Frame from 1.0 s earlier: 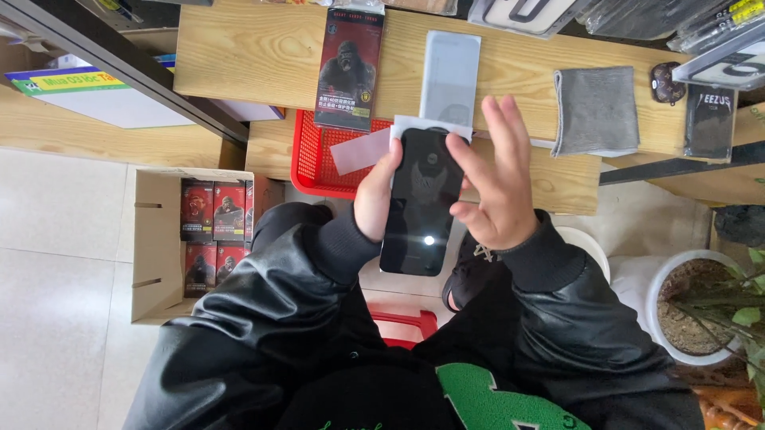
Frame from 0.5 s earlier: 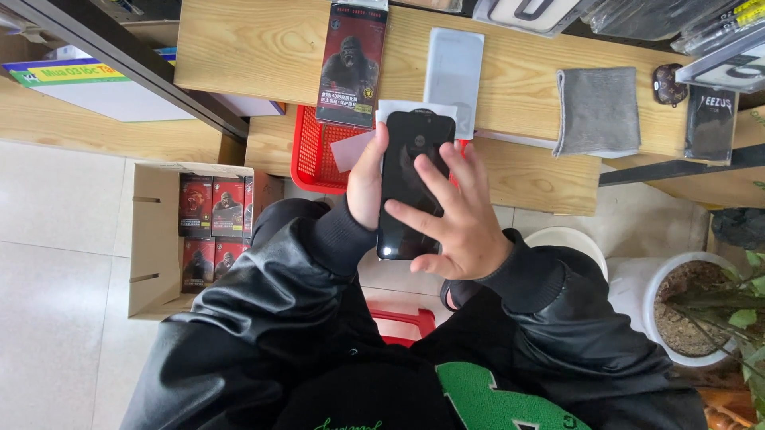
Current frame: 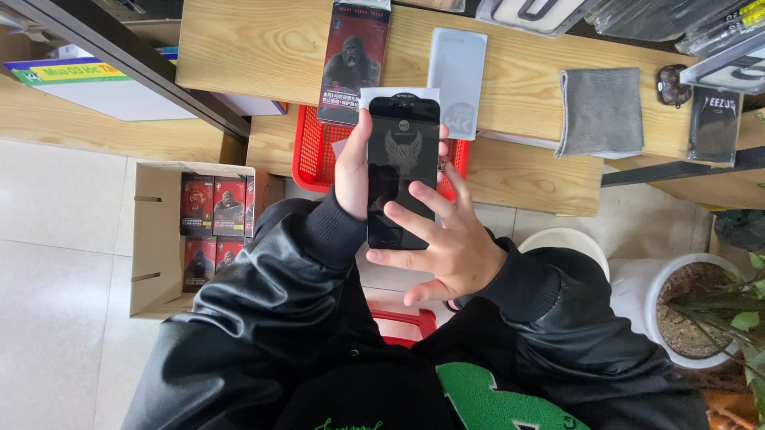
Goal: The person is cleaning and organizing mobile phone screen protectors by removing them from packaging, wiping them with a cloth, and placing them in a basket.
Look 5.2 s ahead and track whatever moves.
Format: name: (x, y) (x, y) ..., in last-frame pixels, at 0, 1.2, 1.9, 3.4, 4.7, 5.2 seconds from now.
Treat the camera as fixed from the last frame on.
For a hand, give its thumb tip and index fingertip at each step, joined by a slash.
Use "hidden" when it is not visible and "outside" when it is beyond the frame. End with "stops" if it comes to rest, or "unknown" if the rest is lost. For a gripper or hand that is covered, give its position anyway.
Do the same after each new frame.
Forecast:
black screen protector with white backing sleeve: (403, 171) (423, 201) (427, 205) (427, 203) (427, 194) (425, 194)
left hand: (366, 95)/(437, 116) (410, 137)/(455, 145) (407, 135)/(458, 143) (412, 129)/(451, 150) (393, 139)/(446, 137) (392, 130)/(430, 135)
right hand: (405, 308)/(367, 258) (462, 225)/(446, 152) (444, 236)/(415, 173) (424, 253)/(396, 200) (472, 204)/(477, 123) (463, 217)/(465, 128)

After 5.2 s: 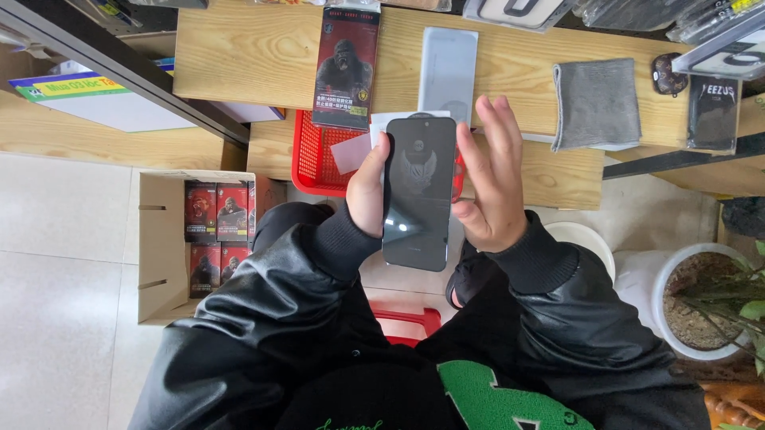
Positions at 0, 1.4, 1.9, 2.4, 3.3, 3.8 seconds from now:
black screen protector with white backing sleeve: (418, 192) (381, 154) (363, 153) (372, 155) (415, 192) (432, 201)
left hand: (382, 130)/(421, 134) (321, 108)/(344, 72) (299, 105)/(343, 70) (311, 106)/(348, 75) (413, 154)/(426, 108) (463, 235)/(464, 140)
right hand: (455, 214)/(454, 126) (426, 290)/(388, 232) (448, 273)/(413, 214) (444, 282)/(412, 219) (439, 279)/(402, 226) (477, 232)/(448, 170)

